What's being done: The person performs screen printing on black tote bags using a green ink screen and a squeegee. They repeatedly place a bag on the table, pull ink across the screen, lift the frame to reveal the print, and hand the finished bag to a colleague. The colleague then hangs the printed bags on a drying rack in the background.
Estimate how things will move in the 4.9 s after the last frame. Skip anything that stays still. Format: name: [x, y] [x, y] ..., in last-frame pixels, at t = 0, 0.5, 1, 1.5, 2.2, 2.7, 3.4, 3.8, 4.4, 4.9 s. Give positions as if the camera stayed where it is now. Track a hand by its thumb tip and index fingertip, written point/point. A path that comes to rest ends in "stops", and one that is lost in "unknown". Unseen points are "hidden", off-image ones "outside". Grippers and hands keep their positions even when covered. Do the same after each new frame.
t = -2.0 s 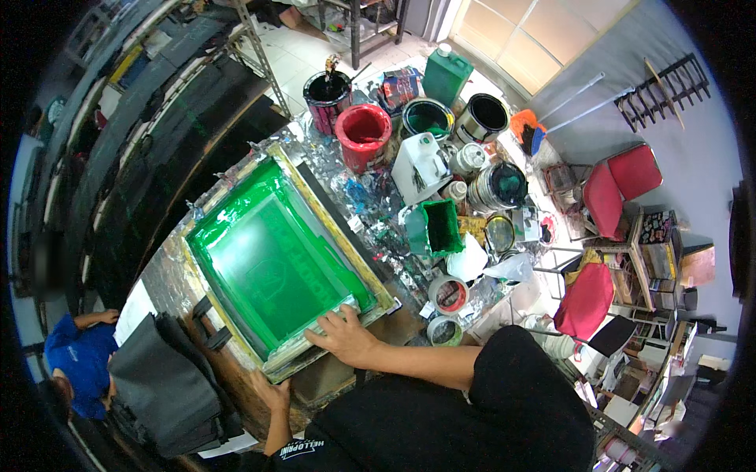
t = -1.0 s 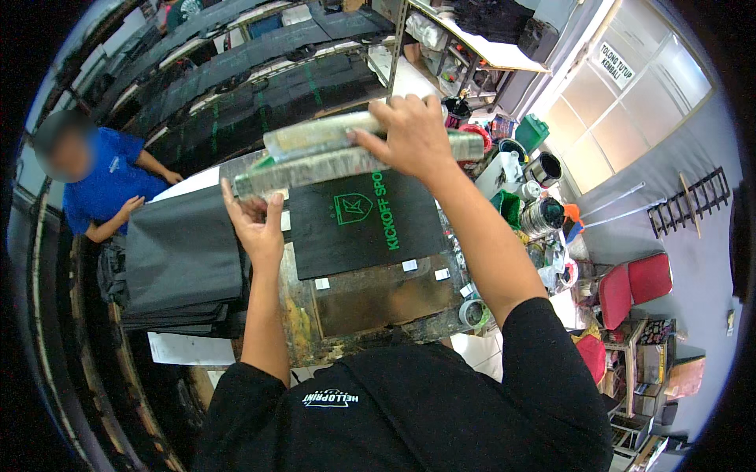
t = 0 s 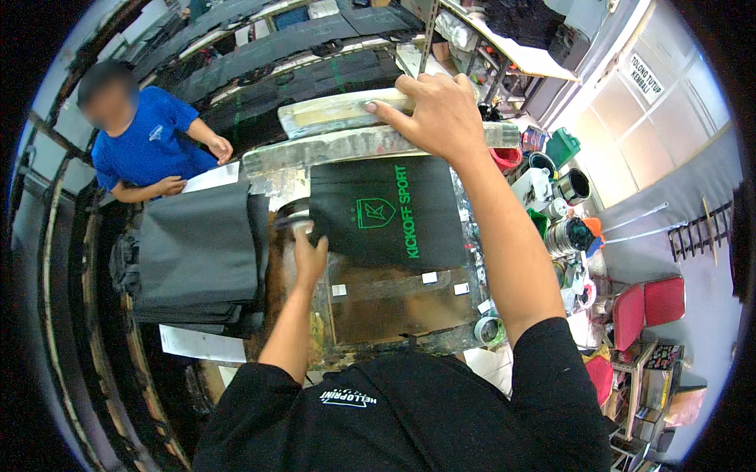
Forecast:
wooden printing screen with green ink: [376, 144] [372, 150] [378, 148] [370, 143] [376, 145] [376, 150] [381, 150] [374, 138] [369, 137] [374, 127]
wooden squeegee: [357, 112] [357, 115] [373, 109] [364, 111] [364, 116] [359, 120] [361, 122] [363, 104] [359, 105] [355, 95]
black tote bag: [384, 215] [266, 229] [316, 73] [316, 73] [316, 73] [316, 73] [316, 73] [316, 73] hidden hidden
black tote bag: [197, 248] [197, 248] [197, 248] [197, 248] [190, 242] [188, 235] [192, 231] [244, 226] [366, 220] [378, 215]
left hand: [322, 236]/[310, 224] [177, 235]/[174, 220] [187, 269]/[157, 270] [258, 287]/[241, 280] [245, 275]/[236, 281] [242, 273]/[234, 283] [225, 275]/[221, 272] [306, 272]/[310, 258] [438, 271]/[433, 249] [421, 301]/[411, 258]
right hand: [372, 108]/[406, 96] [383, 112]/[416, 102] [399, 112]/[428, 100] [394, 109]/[424, 100] [386, 116]/[416, 105] [377, 118]/[410, 109] [380, 120]/[409, 109] [382, 101]/[414, 95] [381, 101]/[416, 96] [375, 91]/[410, 83]

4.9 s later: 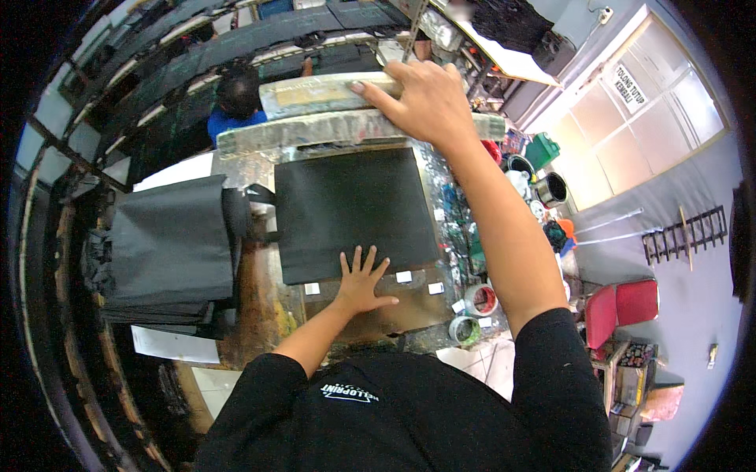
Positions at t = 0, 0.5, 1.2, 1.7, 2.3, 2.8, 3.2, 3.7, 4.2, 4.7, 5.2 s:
wooden printing screen with green ink: [354, 127] [359, 132] [346, 174] [350, 205] [352, 211] stops
wooden squeegee: [337, 93] [338, 99] [345, 158] [363, 239] [350, 207] [340, 152] [339, 154] [344, 165] [356, 247] [359, 271] [358, 280]
black tote bag: [352, 215] [358, 219] [264, 220] stops
left hand: [396, 303]/[386, 259] [399, 310]/[391, 266] [271, 249]/[283, 208] [286, 284]/[311, 279] [284, 293]/[306, 294] [283, 299]/[307, 310] [327, 189]/[306, 175] [336, 171]/[320, 166] [347, 255]/[331, 249] [346, 290]/[324, 266] [311, 310]/[286, 285]
right hand: [358, 90]/[393, 83] [358, 95]/[392, 81] [377, 162]/[399, 140] [395, 254]/[391, 225] [381, 213]/[372, 192] [366, 158]/[361, 135] [368, 151]/[360, 144] [369, 168]/[363, 157] [385, 247]/[379, 240] [393, 273]/[382, 260] [389, 287]/[377, 273]

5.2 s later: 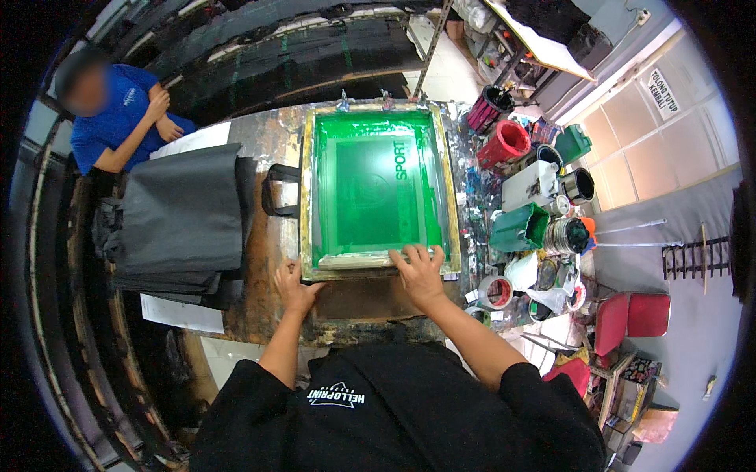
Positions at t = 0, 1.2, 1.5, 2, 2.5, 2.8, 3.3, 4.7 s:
wooden printing screen with green ink: [376, 191] [379, 113] [381, 109] [376, 119] [386, 116] [388, 118] [384, 117] [380, 115]
wooden squeegee: [372, 257] [350, 72] [356, 66] [358, 81] [363, 86] [361, 88] [363, 86] [355, 76]
black tote bag: [281, 191] [379, 193] [371, 181] [199, 207] [43, 253] [43, 253] [43, 253] hidden
black tote bag: [181, 212] [181, 212] [181, 212] [181, 212] [181, 212] [179, 205] [173, 195] [380, 192]
left hand: [323, 283]/[299, 256] [318, 241]/[299, 237] [297, 196]/[289, 196] [136, 207]/[137, 204] [236, 254]/[212, 239] [246, 250]/[233, 250] [218, 222]/[216, 223] [416, 279]/[406, 232]
right hand: [404, 267]/[393, 251] [372, 68]/[418, 62] [375, 65]/[419, 61] [384, 83]/[428, 80] [393, 88]/[431, 83] [397, 90]/[433, 85] [393, 87]/[432, 87] [378, 72]/[420, 65]

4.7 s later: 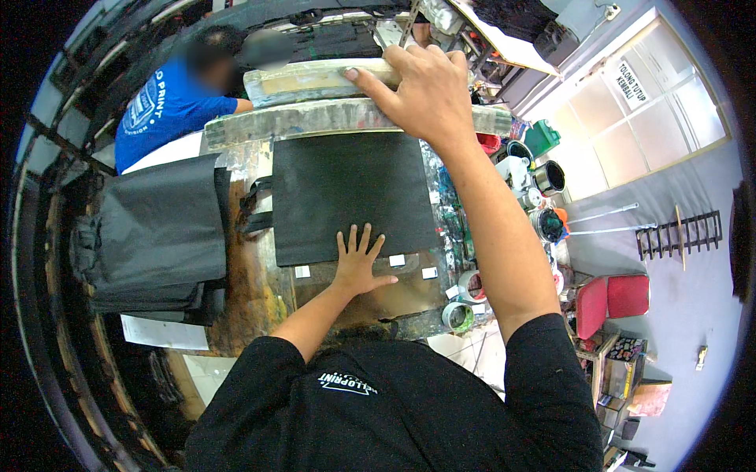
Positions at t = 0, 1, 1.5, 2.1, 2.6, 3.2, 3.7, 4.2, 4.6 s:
wooden printing screen with green ink: [354, 120] [348, 192] stops
wooden squeegee: [331, 81] [353, 219] [351, 242] [337, 132] [337, 123] [336, 132] [346, 203] [353, 254] [353, 267]
black tote bag: [352, 197] [254, 208] stops
left hand: [395, 281]/[381, 235] [271, 270]/[307, 265] [280, 275]/[304, 274] [280, 283]/[301, 288] [298, 217]/[287, 226] [330, 138]/[309, 133] [338, 212]/[317, 206] [346, 268]/[325, 255] [307, 290]/[279, 266]
right hand: [354, 77]/[394, 70] [385, 232]/[382, 204] [382, 248]/[376, 223] [358, 143]/[352, 119] [362, 124]/[354, 109] [361, 134]/[355, 126] [372, 202]/[367, 195] [383, 256]/[375, 245] [381, 275]/[374, 260]

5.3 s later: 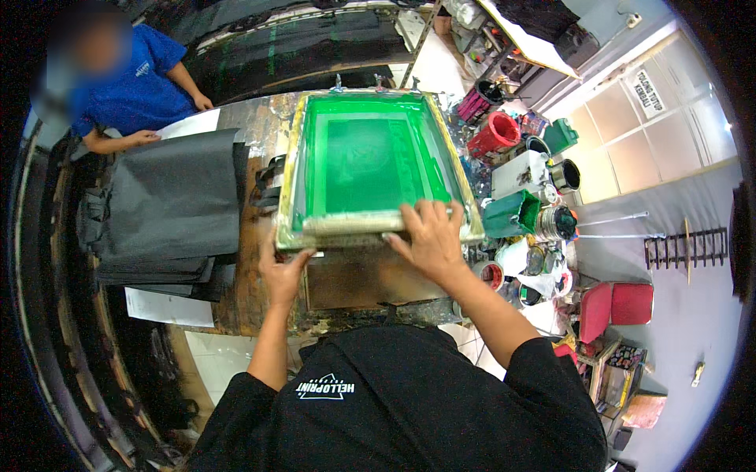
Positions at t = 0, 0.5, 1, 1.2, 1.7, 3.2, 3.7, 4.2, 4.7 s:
wooden printing screen with green ink: [372, 165] [379, 121] [378, 100] [379, 96] [362, 101] [380, 104] [384, 97] stops
wooden squeegee: [369, 223] [358, 81] [359, 55] [359, 53] [346, 66] [359, 64] [366, 58] [355, 59] [361, 61]
black tote bag: [268, 185] [268, 185] [369, 177] [330, 176] [185, 185] outside hidden hidden hidden
black tote bag: [169, 197] [169, 197] [169, 197] [169, 197] [169, 197] [330, 184] [369, 181] [366, 182] [275, 181]
left hand: [310, 247]/[276, 221] [312, 217]/[274, 201] [299, 198]/[288, 189] [234, 155]/[234, 152] [112, 229]/[109, 237] [390, 262]/[382, 224] [423, 269]/[414, 223] [418, 278]/[407, 229] [396, 251]/[367, 203]
right hand: [390, 237]/[404, 206] [386, 78]/[424, 72] [384, 47]/[422, 48] [390, 47]/[425, 49] [385, 61]/[423, 64] [390, 58]/[427, 60] [388, 50]/[423, 47] [392, 51]/[427, 50] [392, 60]/[426, 55]

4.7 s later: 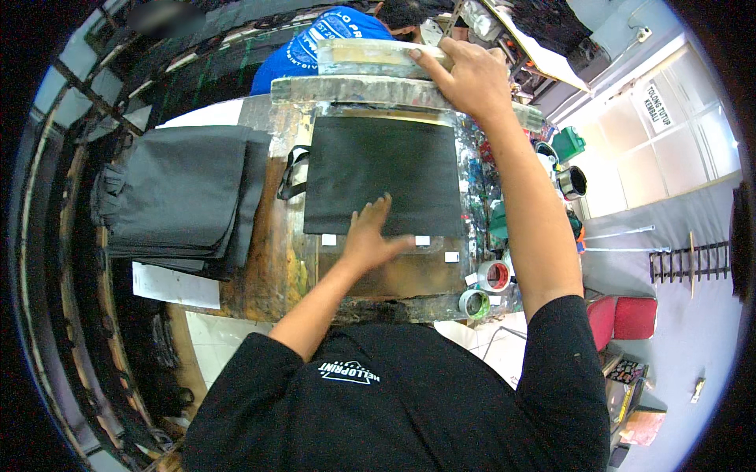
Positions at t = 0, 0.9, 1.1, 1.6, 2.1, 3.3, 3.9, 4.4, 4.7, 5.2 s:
wooden printing screen with green ink: [402, 94] [387, 169] [385, 170] [385, 175] [386, 170] [386, 170] [386, 170] [385, 176] [388, 173] [400, 143]
wooden squeegee: [387, 59] [385, 219] [381, 188] [376, 110] [379, 114] [381, 201] [379, 234] [381, 241] [384, 234] [395, 109]
left hand: [407, 242]/[383, 196] [297, 236]/[322, 241] [295, 241]/[318, 250] [292, 248]/[314, 266] [355, 143]/[336, 131] [368, 210]/[344, 199] [351, 247]/[329, 218] [325, 267]/[305, 236] [326, 262]/[304, 228] [327, 164]/[281, 135]
right hand: [416, 60]/[446, 58] [415, 230]/[413, 204] [408, 201]/[407, 177] [399, 121]/[396, 97] [401, 117]/[394, 106] [418, 213]/[416, 196] [414, 243]/[415, 223] [413, 252]/[407, 233] [419, 245]/[413, 225] [431, 120]/[451, 103]

